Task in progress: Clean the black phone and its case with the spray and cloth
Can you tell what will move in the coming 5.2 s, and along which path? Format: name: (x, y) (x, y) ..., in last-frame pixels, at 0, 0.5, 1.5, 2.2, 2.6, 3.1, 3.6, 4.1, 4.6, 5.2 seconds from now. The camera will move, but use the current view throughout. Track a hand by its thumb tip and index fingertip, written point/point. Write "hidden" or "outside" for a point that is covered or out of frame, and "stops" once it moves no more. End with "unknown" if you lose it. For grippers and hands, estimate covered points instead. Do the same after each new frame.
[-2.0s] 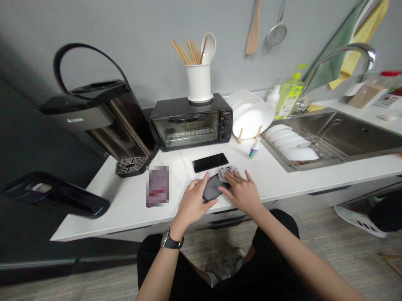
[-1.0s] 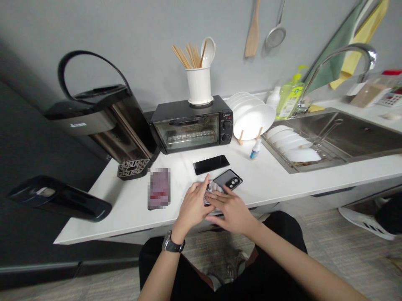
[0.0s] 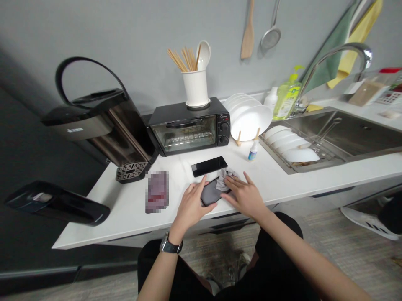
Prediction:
black and grey phone case: (217, 188) (221, 183) (215, 188) (215, 185) (220, 183) (220, 180) (217, 186) (216, 187) (221, 181) (217, 185)
light grey cleaning cloth: (225, 180) (211, 187) (224, 181) (225, 180) (207, 191) (204, 195) (216, 190) (221, 186) (212, 191) (225, 178)
right hand: (219, 199)/(219, 186) (202, 218)/(204, 192) (219, 192)/(217, 184) (226, 195)/(225, 179) (206, 222)/(202, 202) (215, 220)/(202, 204) (228, 216)/(213, 197) (229, 200)/(219, 184) (208, 212)/(207, 193) (219, 194)/(219, 180)

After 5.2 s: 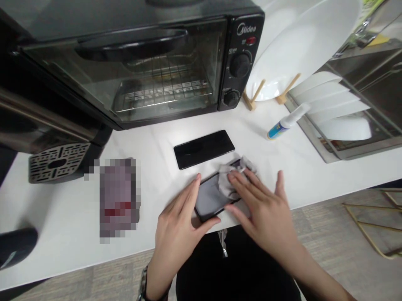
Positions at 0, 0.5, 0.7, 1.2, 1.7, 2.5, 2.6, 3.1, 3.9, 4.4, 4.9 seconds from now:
black and grey phone case: (220, 191) (222, 190) (227, 184) (223, 186) (218, 192) (214, 185) (216, 188) (218, 183) (226, 178) (210, 190) (217, 191)
light grey cleaning cloth: (234, 177) (236, 172) (217, 197) (229, 180) (232, 172) (267, 166) (250, 170) (206, 194) (194, 202) (216, 186) (233, 184)
left hand: (219, 217)/(200, 175) (218, 215)/(203, 177) (217, 213)/(202, 176) (217, 210)/(198, 173) (215, 212)/(197, 172) (200, 203)/(198, 187) (203, 204)/(204, 191) (202, 203)/(206, 202) (195, 205)/(204, 208) (200, 202)/(208, 198) (207, 203)/(212, 191)
right hand: (223, 207)/(222, 180) (232, 198)/(232, 176) (214, 238)/(217, 203) (217, 205)/(216, 183) (228, 188)/(224, 171) (287, 185)/(264, 169) (266, 185)/(250, 176) (213, 202)/(202, 187) (202, 224)/(178, 214) (217, 203)/(206, 186) (240, 176)/(235, 170)

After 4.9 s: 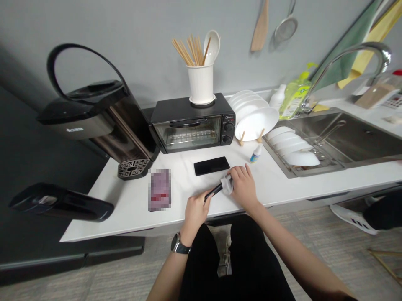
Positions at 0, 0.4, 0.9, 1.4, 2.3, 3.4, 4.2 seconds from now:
black and grey phone case: (218, 188) (224, 182) (224, 178) (219, 187) hidden (212, 192) hidden
light grey cleaning cloth: (227, 184) (202, 201) (208, 190) (227, 183) hidden (213, 184) hidden
left hand: (212, 195)/(215, 189) (204, 200)/(209, 200) (206, 196)/(211, 194) (211, 195)/(217, 187) unknown
right hand: (231, 179)/(228, 176) (211, 206)/(199, 192) (213, 201)/(206, 185) (227, 176)/(225, 178) (199, 201)/(195, 189) (214, 185)/(210, 185) (201, 200)/(195, 192)

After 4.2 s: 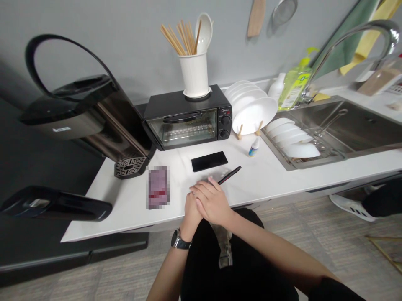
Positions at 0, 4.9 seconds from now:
right hand: (198, 197)/(192, 188) (226, 173)/(216, 173)

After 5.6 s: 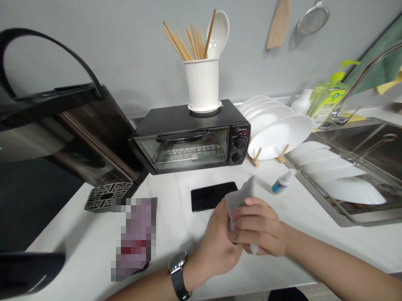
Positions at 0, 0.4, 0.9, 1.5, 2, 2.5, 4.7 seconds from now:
black and grey phone case: (244, 225) (243, 225) (244, 220) (236, 235) (239, 223) (241, 212) (259, 210)
light grey cleaning cloth: (241, 201) (235, 208) (234, 205) (243, 212) (240, 198) (240, 195) (260, 212)
left hand: (247, 233)/(250, 211) (249, 229)/(245, 205) (246, 228)/(245, 201) (246, 229)/(249, 204) (245, 228)/(246, 208) (233, 239)/(246, 196) (247, 245)/(255, 221)
right hand: (244, 243)/(231, 236) (237, 238)/(233, 208) (233, 239)/(229, 190) (239, 231)/(232, 212) (243, 227)/(236, 234) (247, 181)/(244, 188) (223, 296)/(224, 218)

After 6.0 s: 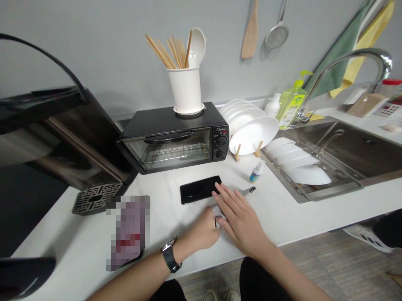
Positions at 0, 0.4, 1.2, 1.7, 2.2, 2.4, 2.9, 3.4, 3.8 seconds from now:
black and grey phone case: hidden (216, 217) (217, 216) (235, 196) (236, 195) (236, 195) (238, 194) (222, 207) (208, 194)
light grey cleaning cloth: (235, 191) (223, 210) (232, 199) (227, 196) (225, 199) (224, 197) (219, 198) (231, 203) (221, 205)
right hand: (218, 221)/(212, 196) (213, 229)/(215, 198) (216, 242)/(218, 194) (198, 274)/(199, 211) (202, 250)/(207, 199) (201, 266)/(202, 207) (199, 276)/(200, 209) (239, 209)/(227, 187) (229, 192)/(222, 197)

